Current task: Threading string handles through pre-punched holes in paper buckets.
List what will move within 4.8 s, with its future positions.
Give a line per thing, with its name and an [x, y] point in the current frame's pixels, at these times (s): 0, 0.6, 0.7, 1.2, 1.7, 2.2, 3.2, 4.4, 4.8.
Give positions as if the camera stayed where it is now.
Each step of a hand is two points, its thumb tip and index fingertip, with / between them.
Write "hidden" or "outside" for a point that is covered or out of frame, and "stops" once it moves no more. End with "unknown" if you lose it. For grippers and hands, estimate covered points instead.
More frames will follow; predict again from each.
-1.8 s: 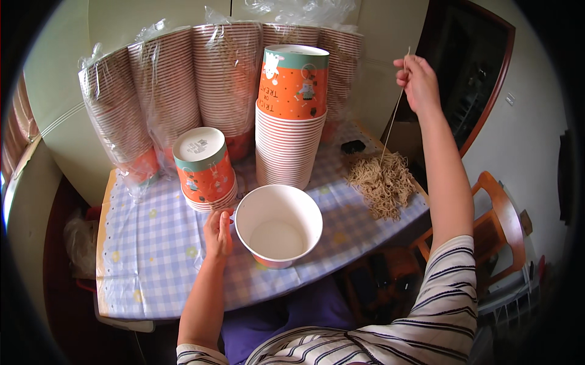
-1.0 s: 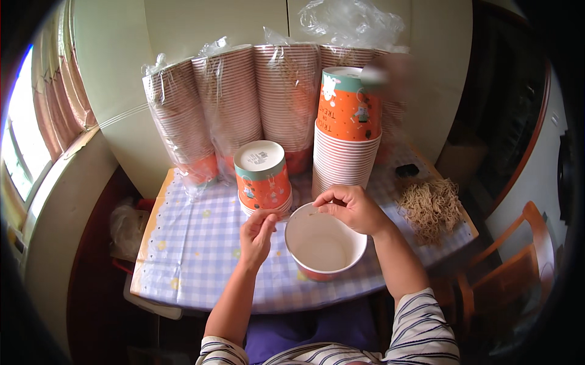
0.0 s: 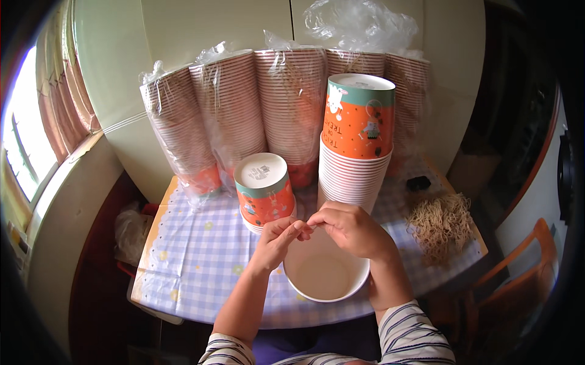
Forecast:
left hand: [298, 222]/[309, 230] [305, 228]/[309, 233] [305, 228]/[309, 232] [308, 232]/[308, 232] [307, 235]/[307, 233] [307, 234]/[307, 232] [300, 242]/[301, 238] [293, 237]/[298, 232] [293, 239]/[298, 232]
right hand: [323, 225]/[313, 223] [320, 232]/[315, 226] [318, 232]/[317, 226] [319, 230]/[321, 225] [320, 234]/[320, 227] [320, 232]/[320, 226] [317, 240]/[316, 235] [308, 236]/[311, 238] [308, 235]/[311, 238]

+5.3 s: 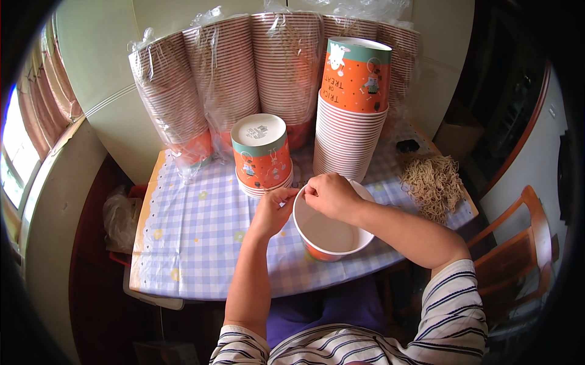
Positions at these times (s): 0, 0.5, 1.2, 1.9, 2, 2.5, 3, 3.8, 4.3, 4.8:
orange paper bucket with white interior: [334, 222] [330, 218] [308, 190] [303, 189] stops
piece of tan twine: [302, 191] [315, 214] [306, 225] [291, 230] [293, 227] stops
left hand: [297, 198]/[301, 192] [286, 200]/[292, 200] [285, 230]/[289, 233] [292, 240]/[295, 240] [292, 240]/[296, 240] [295, 236]/[298, 235] [288, 230]/[284, 221] [288, 228]/[288, 217] [291, 228]/[292, 219] [289, 228]/[287, 223]
right hand: [309, 195]/[311, 198] [332, 251]/[333, 245] [310, 238]/[310, 237] [301, 238]/[303, 237] [296, 237]/[299, 235] [298, 232]/[300, 229] [297, 236]/[300, 237] [295, 243]/[296, 243] [297, 243]/[299, 243] [303, 230]/[304, 227]

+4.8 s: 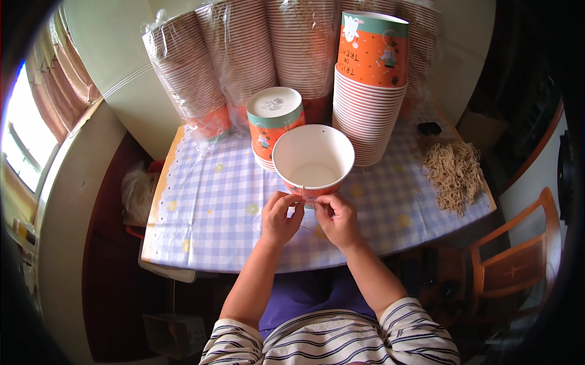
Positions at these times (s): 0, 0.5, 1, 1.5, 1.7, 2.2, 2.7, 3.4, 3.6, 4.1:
right hand: [315, 206]/[317, 203] [309, 203]/[312, 199] [310, 202]/[310, 198] [308, 201]/[305, 199] [309, 201]/[303, 200] [314, 201]/[311, 198] [310, 204]/[311, 199] [308, 203]/[306, 199] stops

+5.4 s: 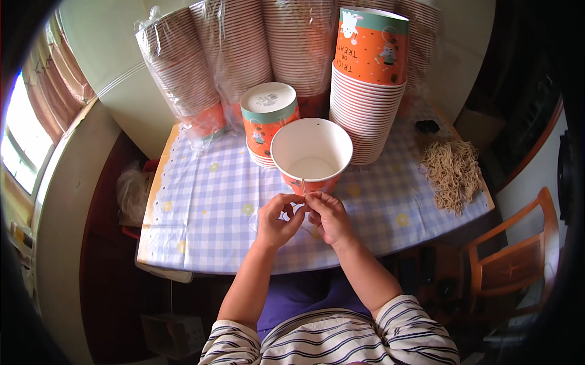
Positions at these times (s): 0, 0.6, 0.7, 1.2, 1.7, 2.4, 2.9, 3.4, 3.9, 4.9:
left hand: [302, 208]/[300, 199] [295, 205]/[295, 203] [294, 204]/[294, 202] [297, 202]/[298, 195] [297, 203]/[299, 194] [292, 198]/[296, 195] stops

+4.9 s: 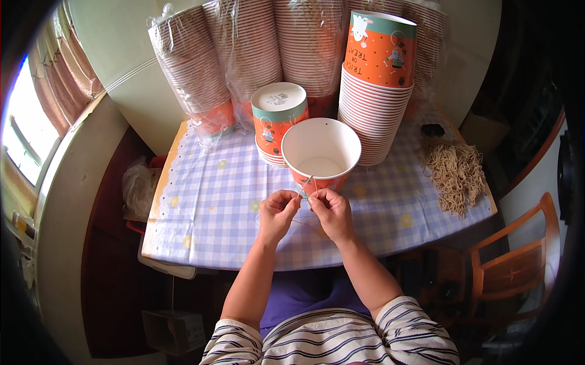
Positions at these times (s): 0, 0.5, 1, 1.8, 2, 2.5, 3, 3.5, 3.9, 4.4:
left hand: [298, 197]/[299, 198] [297, 196]/[300, 197] [297, 199]/[301, 200] [301, 201]/[301, 200] [299, 199]/[300, 200] [297, 200]/[300, 201] [300, 201]/[301, 203] [303, 204]/[304, 205] [303, 206]/[306, 205] [304, 210]/[303, 211]

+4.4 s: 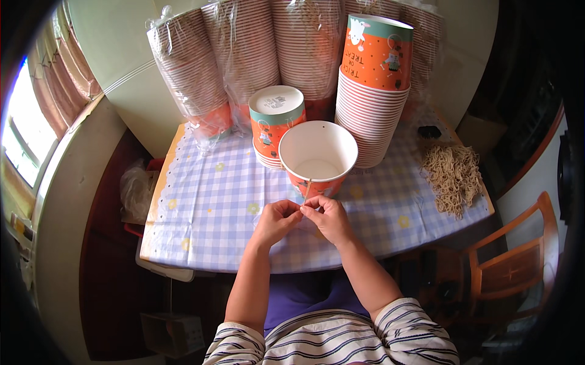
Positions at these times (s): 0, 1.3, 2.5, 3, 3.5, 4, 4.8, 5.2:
piece of tan twine: [305, 196] [322, 181] [308, 223] stops
left hand: [301, 212]/[301, 213] [309, 233]/[307, 231] [314, 185]/[328, 170] [311, 182]/[322, 173] [308, 181]/[319, 172] stops
right hand: [303, 207]/[304, 206] [322, 178]/[318, 180] [318, 187]/[316, 191] [315, 189]/[313, 193] stops

